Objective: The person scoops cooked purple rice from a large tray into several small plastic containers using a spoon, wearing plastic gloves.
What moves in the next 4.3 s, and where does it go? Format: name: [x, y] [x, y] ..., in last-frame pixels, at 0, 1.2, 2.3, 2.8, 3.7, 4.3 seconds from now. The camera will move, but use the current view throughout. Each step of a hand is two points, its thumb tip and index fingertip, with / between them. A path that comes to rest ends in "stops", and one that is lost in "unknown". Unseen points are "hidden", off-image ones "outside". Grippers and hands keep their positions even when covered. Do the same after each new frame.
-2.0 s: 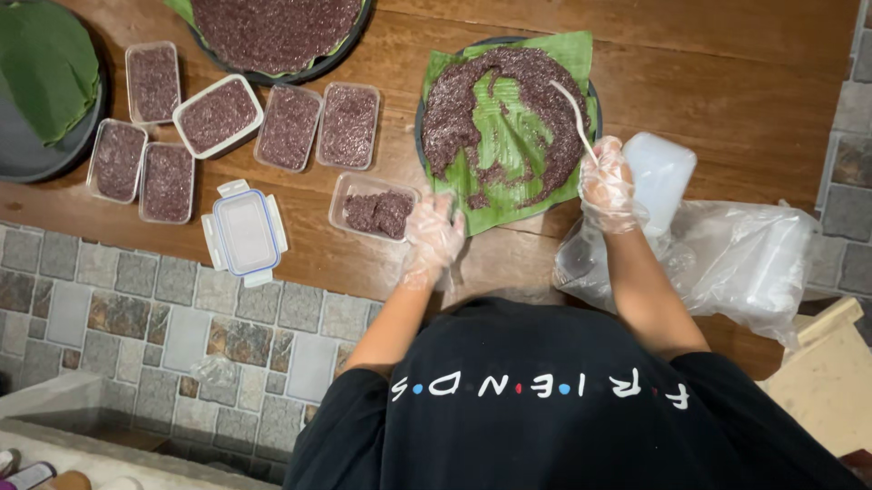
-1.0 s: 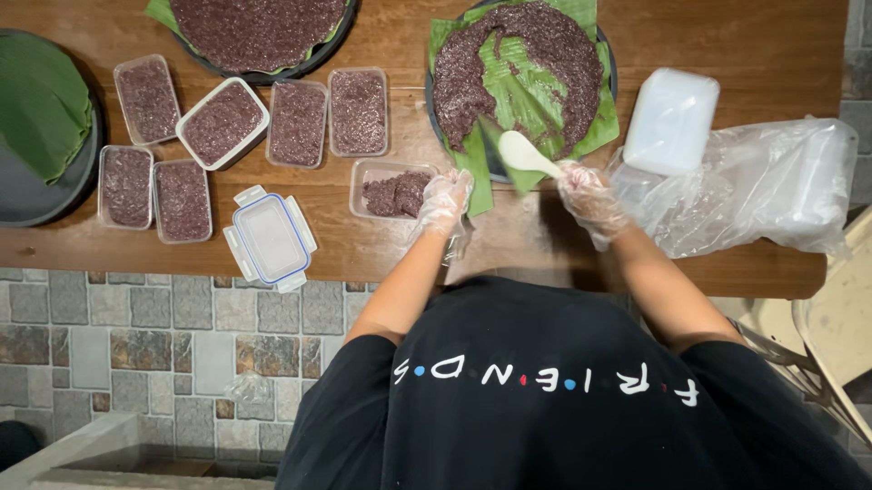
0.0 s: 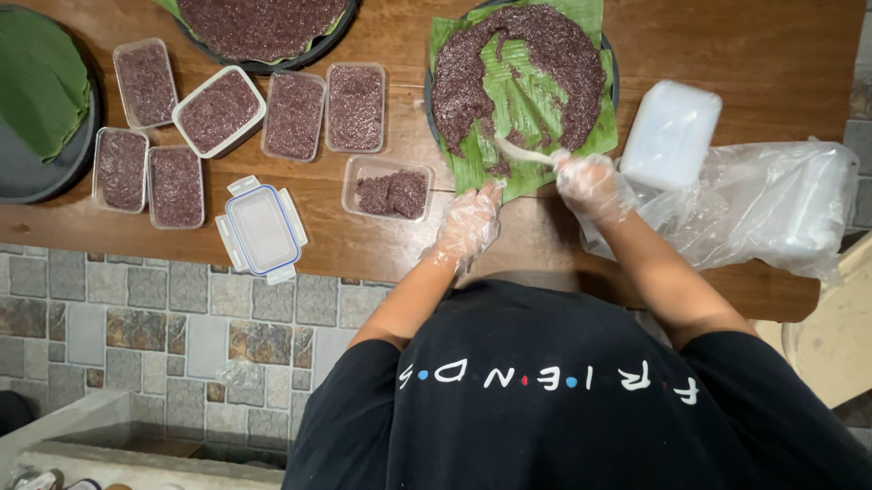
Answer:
white plastic rice spoon: [523, 152] [520, 135] [515, 147] [507, 126] [546, 157] [512, 97]
left hand: [489, 210]/[497, 187] [484, 213]/[496, 183] [477, 220]/[494, 179] [481, 212]/[497, 180] [510, 191]/[510, 179] [501, 198]/[508, 176]
right hand: [556, 166]/[563, 169] [572, 145]/[569, 132] [568, 141]/[567, 131] [558, 136]/[563, 131] [581, 152]/[588, 153] [531, 113]/[538, 119]

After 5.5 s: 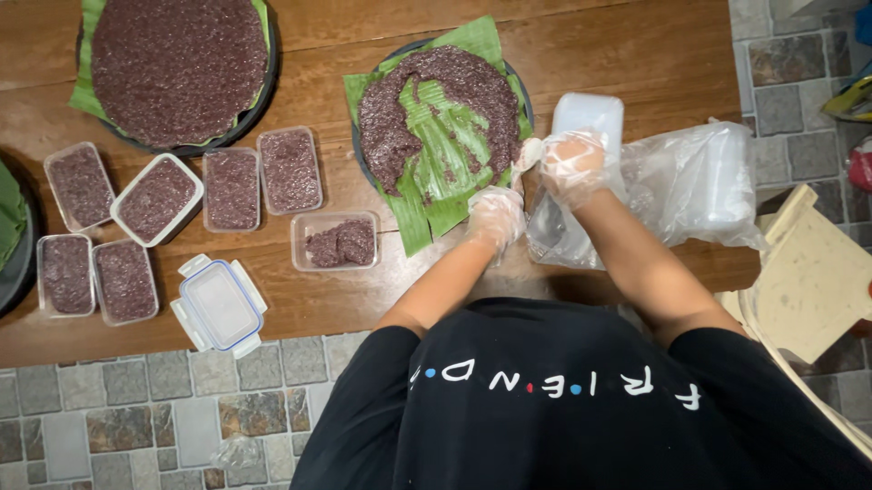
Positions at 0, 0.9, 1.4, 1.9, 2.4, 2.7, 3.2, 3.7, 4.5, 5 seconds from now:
white plastic rice spoon: [527, 157] [517, 144] [492, 128] [427, 164] [341, 247] [332, 252] [304, 269] [351, 227] [482, 175] [436, 149]
round leaf-lined tray of partly scooped purple rice: [441, 127] [441, 127] [441, 127] [441, 127] [441, 127] [441, 127] [441, 127] [441, 127] [412, 140] [420, 141]
left hand: [511, 207]/[503, 199] [517, 212]/[510, 167] [526, 219]/[524, 219] [485, 245]/[482, 223] [306, 307]/[291, 289] [300, 291]/[281, 269] [282, 295]/[262, 267] [283, 278]/[267, 254] [416, 224]/[428, 233] [407, 221]/[414, 226]
right hand: [552, 153]/[553, 155] [533, 161]/[535, 160] [506, 145]/[512, 144] [445, 175]/[447, 174] [369, 247]/[375, 251] [360, 265]/[362, 267] [347, 296]/[336, 285] [382, 261]/[383, 257] [508, 198]/[510, 186] [475, 165]/[471, 160]

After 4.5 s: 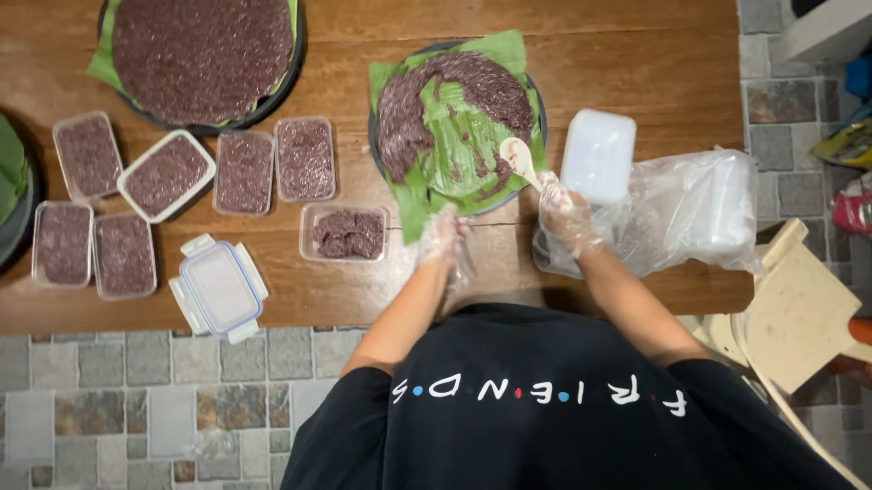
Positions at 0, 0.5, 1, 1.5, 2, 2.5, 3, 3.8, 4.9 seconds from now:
white plastic rice spoon: [523, 163] [485, 134] [510, 167] [496, 188] [512, 148] [491, 153] [505, 159] [458, 178] [411, 221]
round leaf-lined tray of partly scooped purple rice: [456, 128] [463, 130] [468, 131] [476, 127] [475, 125] [481, 129] [481, 127] [484, 127] [495, 119]
left hand: [455, 205]/[466, 215] [446, 203]/[450, 209] [431, 199]/[447, 217] [449, 190]/[460, 197] [448, 193]/[461, 201] [453, 195]/[474, 209] [453, 198]/[473, 211] [457, 202]/[470, 211] [360, 284]/[364, 287]
right hand: [546, 186]/[549, 175] [521, 151]/[516, 147] [546, 178]/[538, 174] [523, 188]/[516, 191] [543, 155]/[533, 158] [519, 163]/[514, 159] [536, 177]/[527, 168] [483, 187]/[475, 184] [452, 244]/[454, 247]

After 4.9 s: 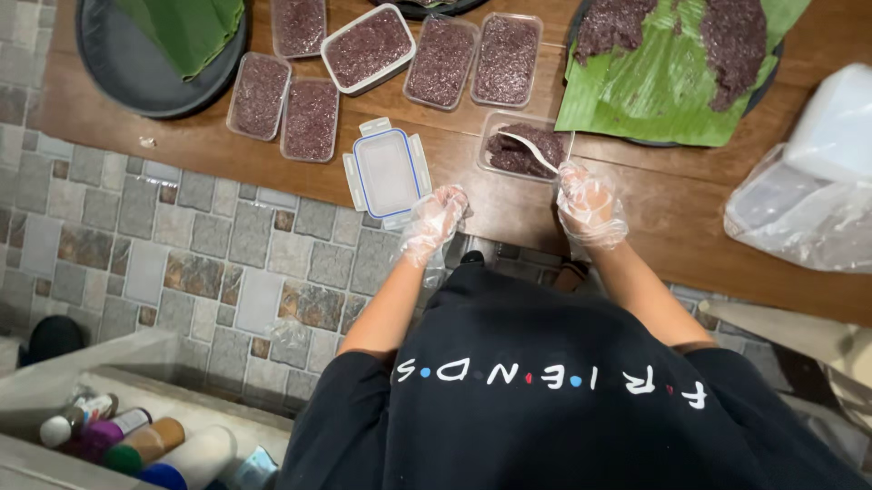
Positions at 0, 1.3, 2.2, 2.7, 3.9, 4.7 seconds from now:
white plastic rice spoon: [531, 148] [764, 32] [776, 38] [724, 59] [679, 105] [692, 99]
round leaf-lined tray of partly scooped purple rice: [674, 48] [662, 24] [681, 15] [681, 7] [693, 20] [693, 20]
left hand: [462, 199]/[463, 204] [614, 112]/[619, 122] [592, 108]/[590, 130] [581, 79]/[561, 62] [639, 76]/[623, 76] [626, 72]/[657, 69]
right hand: [568, 183]/[567, 187] [795, 65]/[792, 66] [805, 74]/[806, 74] [740, 92]/[732, 91] [716, 117]/[701, 123] [739, 113]/[718, 114]

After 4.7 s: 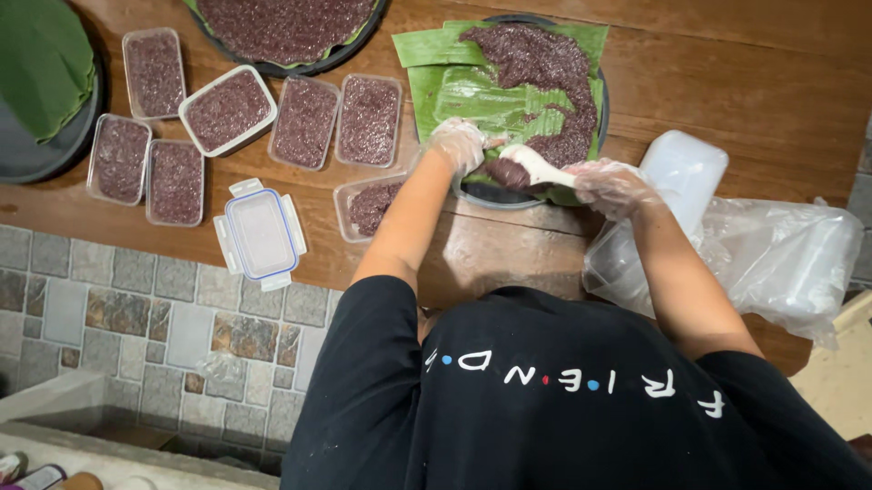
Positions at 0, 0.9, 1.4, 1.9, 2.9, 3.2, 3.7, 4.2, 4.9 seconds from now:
white plastic rice spoon: [538, 169] [495, 186] [513, 144] [420, 181] [418, 192] [461, 176] [496, 165] [491, 172] [401, 195]
clear rectangular plastic container of purple rice: [375, 207] [375, 207] [375, 207] [375, 207] [388, 200] [397, 195] [398, 208] [400, 209] [407, 194]
left hand: [479, 145]/[509, 139] [438, 180]/[448, 158] [416, 159]/[420, 135] [361, 219]/[338, 194] [371, 204]/[362, 170] [370, 191]/[368, 177] [363, 208]/[367, 177] [367, 206]/[367, 177] [382, 204]/[377, 180]
right hand: [576, 182]/[562, 181] [528, 191]/[520, 194] [538, 172]/[528, 167] [450, 209]/[449, 208] [439, 233]/[431, 225] [475, 212]/[473, 208] [515, 182]/[506, 184] [512, 183]/[506, 186] [420, 220]/[418, 208]

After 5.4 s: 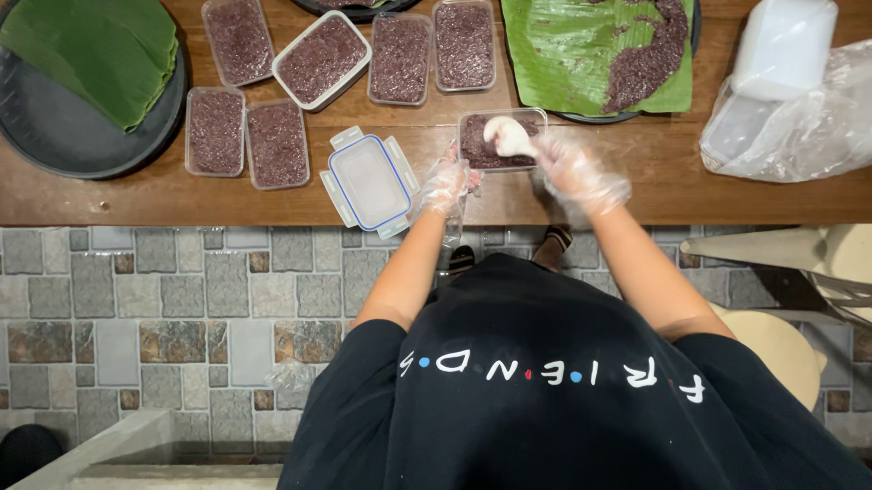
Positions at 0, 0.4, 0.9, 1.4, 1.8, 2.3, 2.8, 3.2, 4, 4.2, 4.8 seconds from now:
white plastic rice spoon: [515, 140] [535, 146] [511, 144] [504, 141] [519, 149] [506, 149] [515, 158] [521, 154] [515, 163] [511, 171] [513, 151]
clear rectangular plastic container of purple rice: [501, 140] [508, 156] [506, 152] [501, 144] [501, 141] [504, 137] [513, 143] [515, 137] [526, 138] [526, 141] [516, 159]
left hand: [467, 160]/[460, 140] [465, 165]/[462, 148] [466, 165]/[466, 147] [467, 166]/[464, 147] [466, 164]/[460, 143] [466, 164]/[455, 141] [481, 194]/[470, 113] [484, 191]/[468, 117] [497, 204]/[474, 127] [501, 205]/[473, 131] [506, 214]/[476, 163]
right hand: [547, 160]/[535, 150] [561, 158]/[554, 152] [534, 150]/[528, 148] [530, 152]/[530, 152] [546, 163]/[545, 159] [539, 163]/[542, 162] [546, 174]/[550, 172] [546, 173]/[554, 178] [543, 176]/[548, 181] [537, 189]/[537, 195] [540, 177]/[540, 179]

